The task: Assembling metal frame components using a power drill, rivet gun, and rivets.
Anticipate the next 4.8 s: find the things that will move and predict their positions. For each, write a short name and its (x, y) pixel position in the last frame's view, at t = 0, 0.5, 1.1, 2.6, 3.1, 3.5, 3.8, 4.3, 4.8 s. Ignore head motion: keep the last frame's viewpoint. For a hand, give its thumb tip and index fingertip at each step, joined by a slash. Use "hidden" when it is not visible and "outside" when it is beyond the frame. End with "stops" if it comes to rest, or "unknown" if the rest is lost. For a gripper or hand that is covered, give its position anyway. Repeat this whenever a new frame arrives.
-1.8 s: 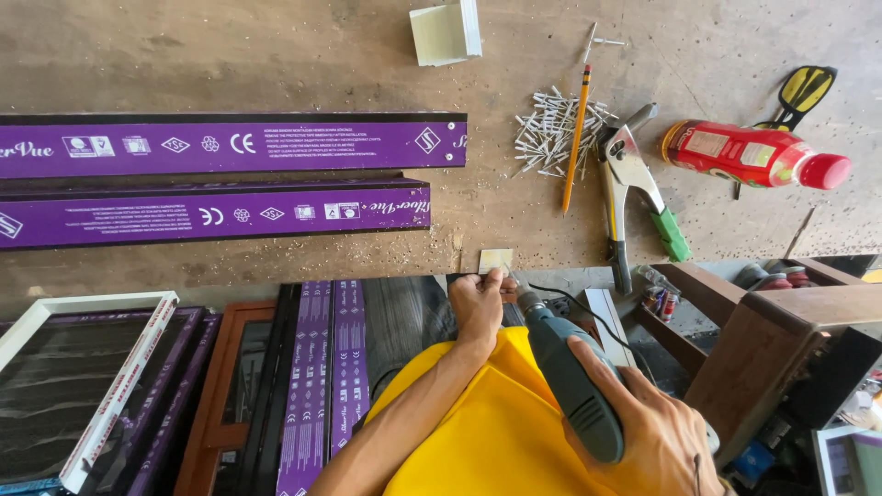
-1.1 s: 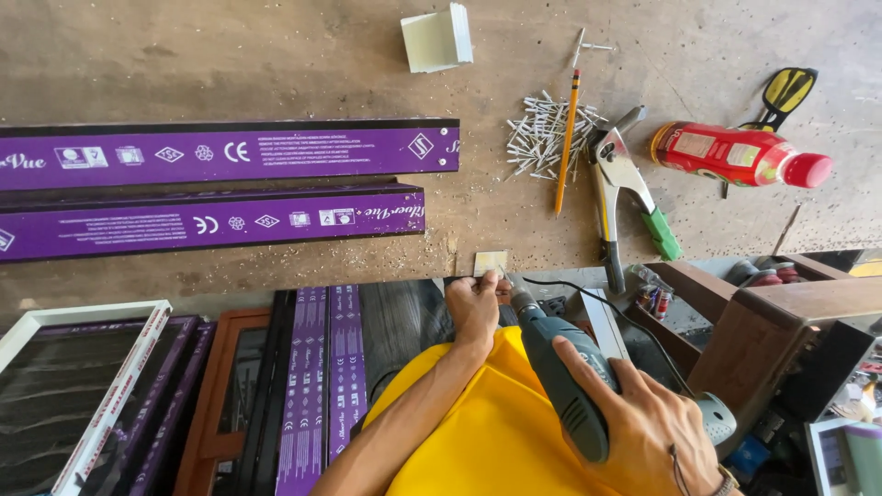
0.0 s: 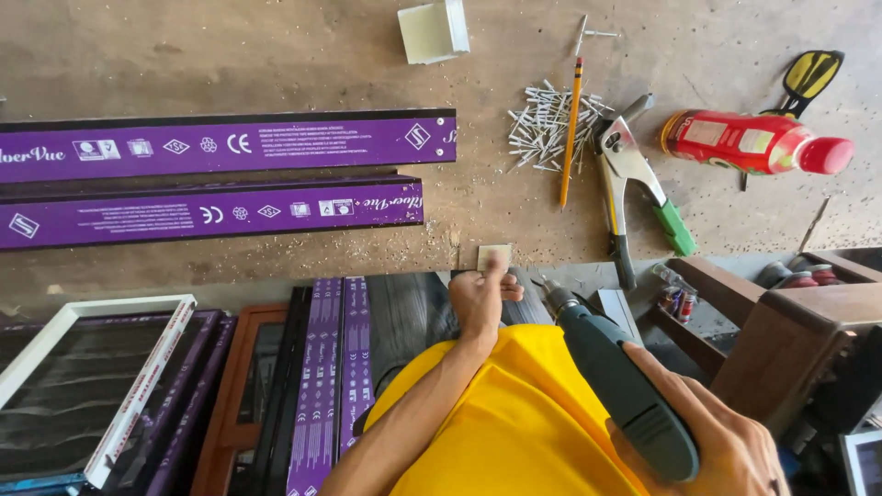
teal corded power drill: (620, 382) (567, 377) (554, 373) (541, 373) (539, 371) (539, 369) stops
left hand: (497, 255)/(515, 274) (484, 270)/(493, 269) (487, 271)/(491, 268) (498, 267)/(495, 269) stops
right hand: (619, 431)/(627, 342) (569, 420)/(574, 342) (558, 419)/(561, 338) (541, 424)/(541, 324) (542, 435)/(535, 325) (543, 435)/(528, 326) (543, 438)/(528, 329) (544, 423)/(523, 325) (559, 409)/(523, 330)

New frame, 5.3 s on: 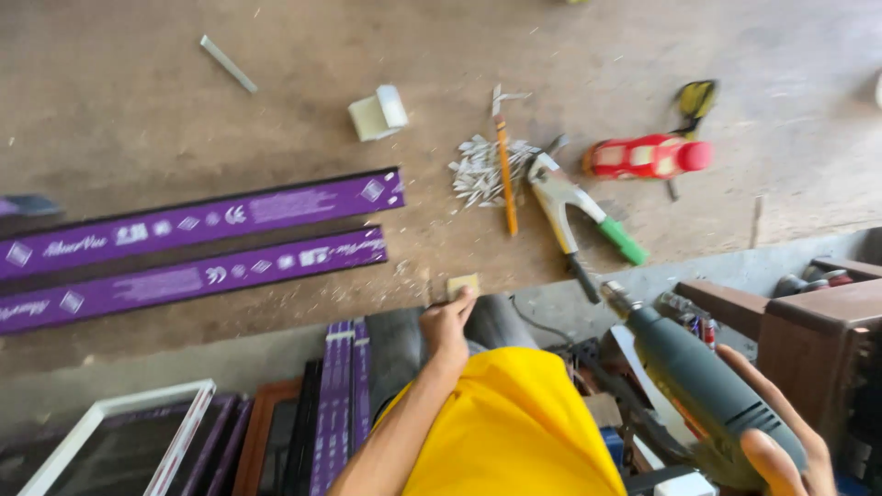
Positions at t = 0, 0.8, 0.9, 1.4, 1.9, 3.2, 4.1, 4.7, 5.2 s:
teal corded power drill: (696, 389) (739, 193) (739, 193) (722, 199) stops
small metal angle bracket: (463, 287) (317, 370) (315, 369) (399, 300) (446, 268) (444, 261) hidden hidden hidden
long purple-wrapped metal profile: (194, 278) (194, 278) (194, 278) (194, 278) (194, 278) (127, 317) (126, 315) (115, 317) (107, 320)
left hand: (468, 289)/(463, 292) (334, 369)/(319, 372) (319, 371)/(319, 383) (399, 314)/(397, 317) (401, 295)/(390, 251) (420, 283)/(448, 256) (421, 282)/(442, 261) (421, 280)/(444, 264) (419, 281)/(445, 268)
right hand: (700, 418)/(696, 335) (699, 219)/(771, 185) (706, 215)/(774, 185) (508, 348)/(501, 334) (453, 276)/(445, 267) (441, 257)/(432, 241) (483, 253)/(477, 245) (434, 285)/(435, 283) (426, 284)/(423, 281)

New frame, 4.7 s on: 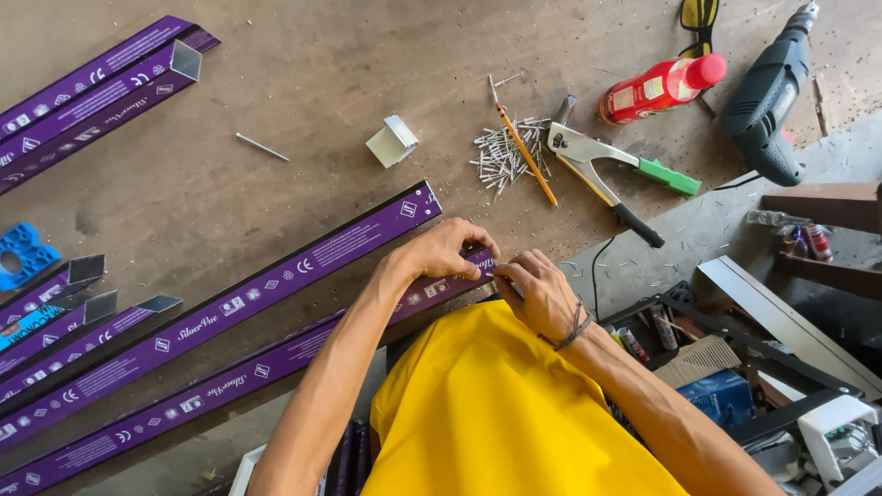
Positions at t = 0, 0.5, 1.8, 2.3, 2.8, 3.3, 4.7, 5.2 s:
long purple-wrapped metal profile: (252, 375) (250, 377) (268, 367) (277, 357) (277, 358) (276, 362) (279, 362) (260, 366)
yellow rivet gun with green and black handles: (595, 158) (595, 158) (595, 158) (595, 158) (595, 158) (595, 158) (595, 158) (648, 244)
right hand: (495, 278)/(495, 275) (487, 279)/(483, 277) (492, 276)/(486, 272) (501, 273)/(499, 270) (496, 275)/(495, 265) (490, 277)/(489, 266) (590, 212)/(597, 191) (647, 293)/(642, 296)

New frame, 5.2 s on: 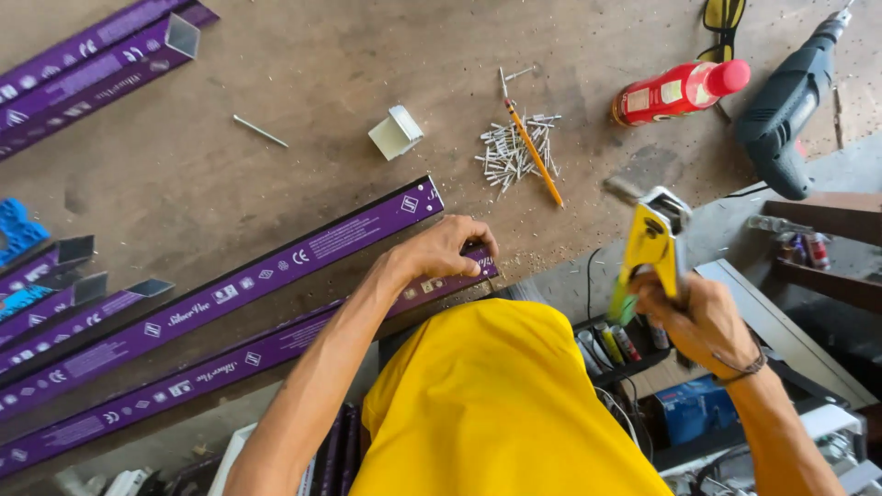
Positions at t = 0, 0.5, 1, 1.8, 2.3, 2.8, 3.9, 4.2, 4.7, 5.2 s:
long purple-wrapped metal profile: (251, 360) (202, 365) (199, 370) (198, 359) (216, 347) (213, 350) (202, 354) (200, 355) stops
yellow rivet gun with green and black handles: (653, 251) (560, 316) (554, 318) (533, 320) (529, 317) (530, 320) (530, 312) stops
right hand: (648, 300)/(644, 302) (605, 378)/(567, 351) (597, 376)/(564, 358) (589, 367)/(565, 305) (532, 351)/(543, 328) (570, 384)/(552, 353) (561, 381)/(545, 343) (530, 346)/(549, 325) (531, 336)/(544, 323) (560, 381)/(541, 329)

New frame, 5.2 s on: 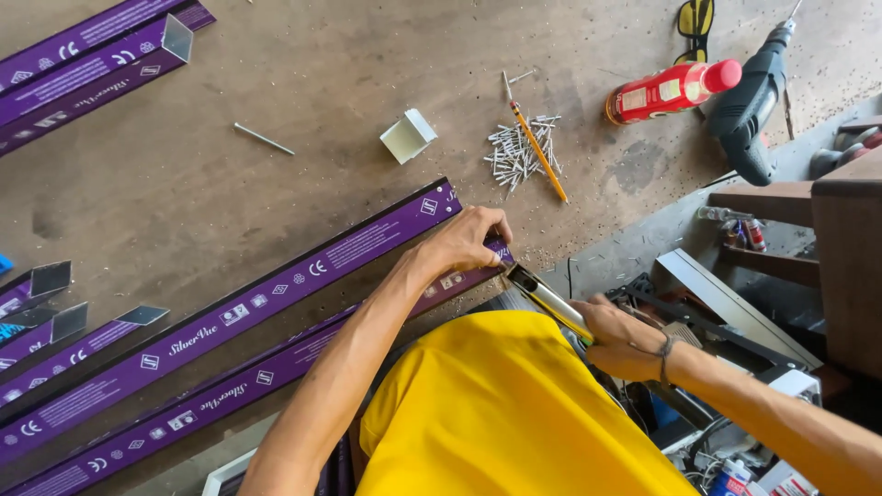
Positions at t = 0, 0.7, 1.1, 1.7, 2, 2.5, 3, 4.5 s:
long purple-wrapped metal profile: (265, 375) (298, 372) (343, 382) (343, 382) (343, 382) (343, 382) (343, 382) (256, 386)
yellow rivet gun with green and black handles: (551, 302) (576, 293) (660, 320) (644, 209) (606, 210) (606, 199) (632, 179) (556, 278)
white blind rivet: hidden hidden hidden (601, 127) (598, 140) (545, 125) (567, 102) hidden
left hand: (496, 259)/(511, 243) (495, 268)/(511, 240) (496, 159)/(484, 158) (607, 134)/(587, 106) (598, 137)/(583, 114) (627, 154)/(547, 122) (643, 171)/(557, 104) (503, 286)/(504, 241)
right hand: (589, 369)/(562, 322) (573, 321)/(584, 318) (671, 344)/(670, 326) (647, 213)/(623, 243) (611, 214)/(575, 238) (584, 242)/(582, 251) (615, 226)/(632, 244) (563, 315)/(569, 299)

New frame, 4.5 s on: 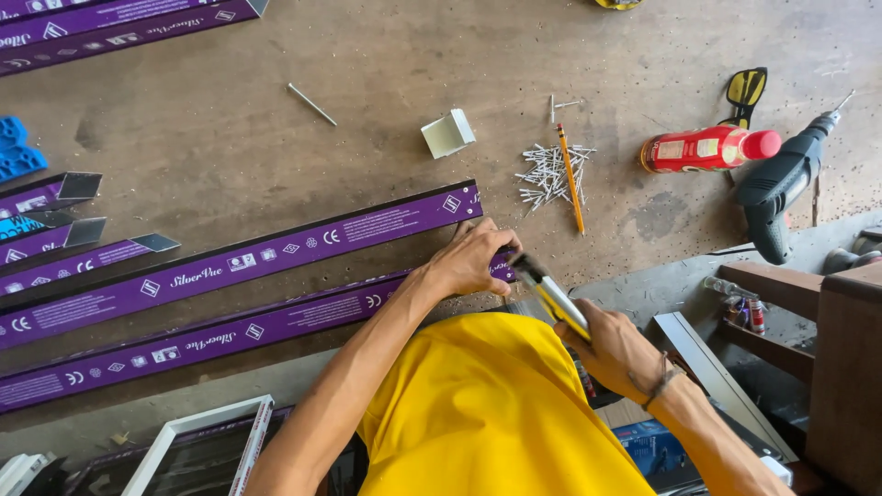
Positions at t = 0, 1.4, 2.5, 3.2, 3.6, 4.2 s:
long purple-wrapped metal profile: (254, 329) (245, 324) (227, 331) (229, 338) (224, 334) (242, 324)
right hand: (558, 339)/(567, 326) (579, 337)/(566, 306) (571, 333)/(566, 304) (576, 328)/(574, 305) (583, 331)/(571, 299) (546, 315)/(564, 313)

